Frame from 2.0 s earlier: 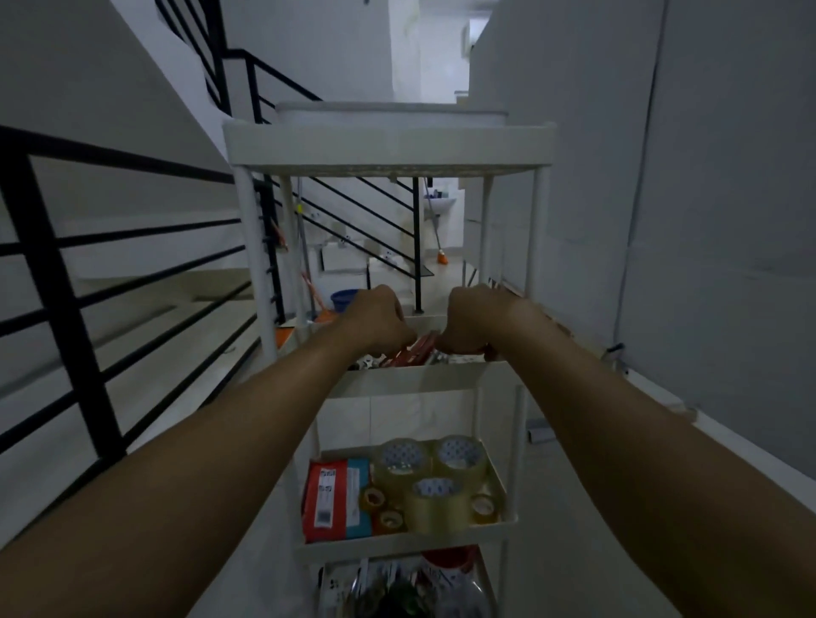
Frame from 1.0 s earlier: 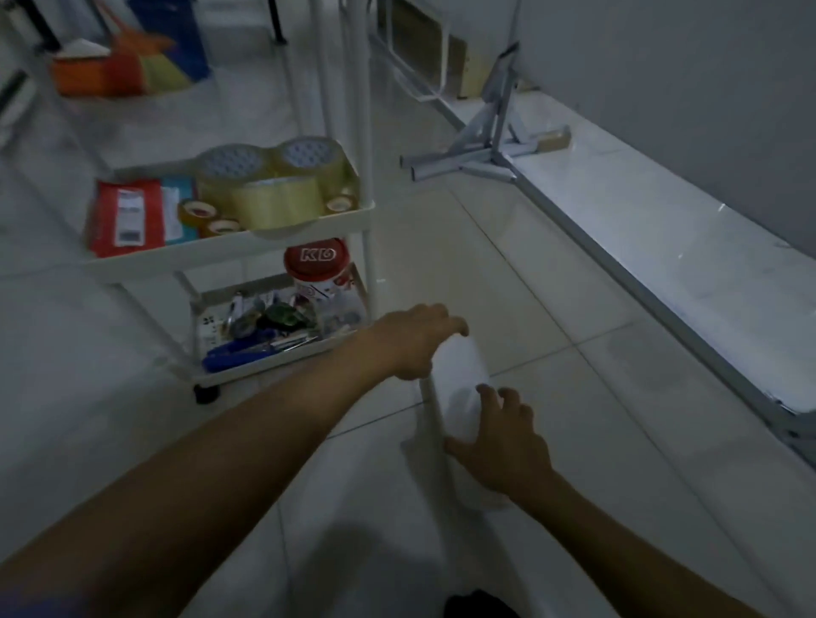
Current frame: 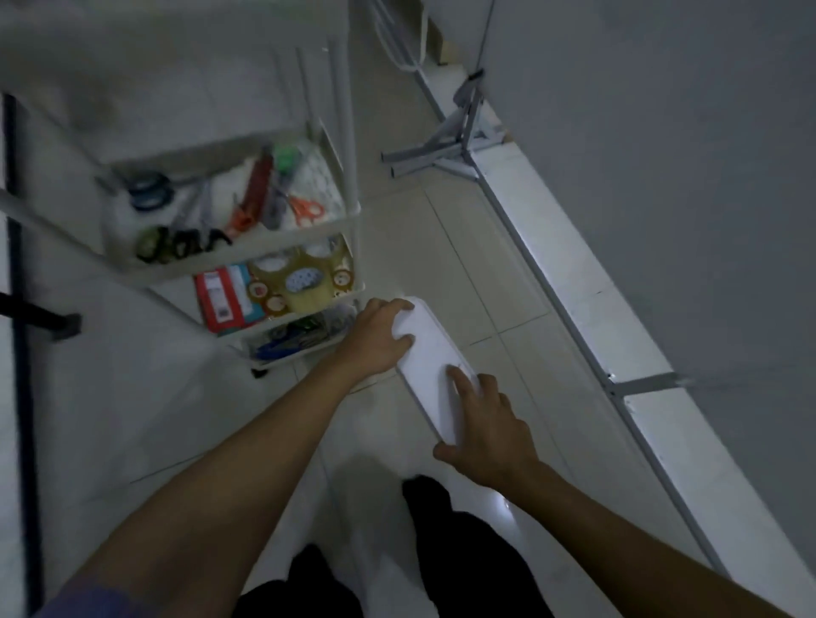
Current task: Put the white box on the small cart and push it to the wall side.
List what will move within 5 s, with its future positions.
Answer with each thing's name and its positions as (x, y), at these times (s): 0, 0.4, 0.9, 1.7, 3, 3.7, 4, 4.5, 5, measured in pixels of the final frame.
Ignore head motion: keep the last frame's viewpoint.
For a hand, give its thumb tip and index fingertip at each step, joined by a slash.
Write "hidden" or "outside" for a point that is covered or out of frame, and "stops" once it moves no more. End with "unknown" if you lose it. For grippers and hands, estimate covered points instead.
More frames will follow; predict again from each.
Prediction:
white oblong lidded box: (436, 367) (451, 226) hidden outside outside (149, 28) (193, 71) (289, 85) (432, 47)
small white tiered cart: (236, 217) (236, 217) (236, 217) (236, 217) outside outside outside outside outside
left hand: (412, 333)/(410, 305) (362, 168)/(352, 103) unknown
right hand: (428, 449)/(451, 366) (531, 435)/(507, 191) unknown

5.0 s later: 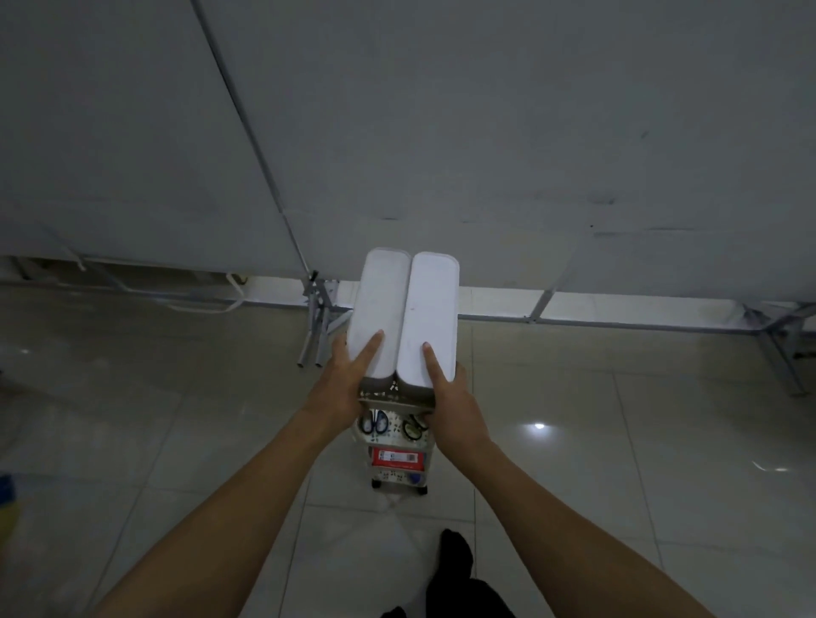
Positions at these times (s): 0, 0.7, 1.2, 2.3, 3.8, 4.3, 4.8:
white oblong lidded box: (430, 319) (438, 252) (440, 233) (465, 204) stops
small white tiered cart: (403, 376) (408, 266) (411, 232) (435, 226) (493, 204) (491, 209) (490, 213)
left hand: (375, 404)/(374, 330) (383, 284)/(390, 225) (388, 255)/(395, 197) (420, 182)/(396, 192) (499, 172)/(473, 206) (502, 177)/(475, 212) (503, 176)/(474, 213)
right hand: (420, 408)/(431, 341) (425, 285)/(433, 228) (435, 255)/(433, 200) (453, 228)/(461, 231) (544, 175)/(530, 170) (543, 183)/(541, 184) (541, 179)/(542, 183)

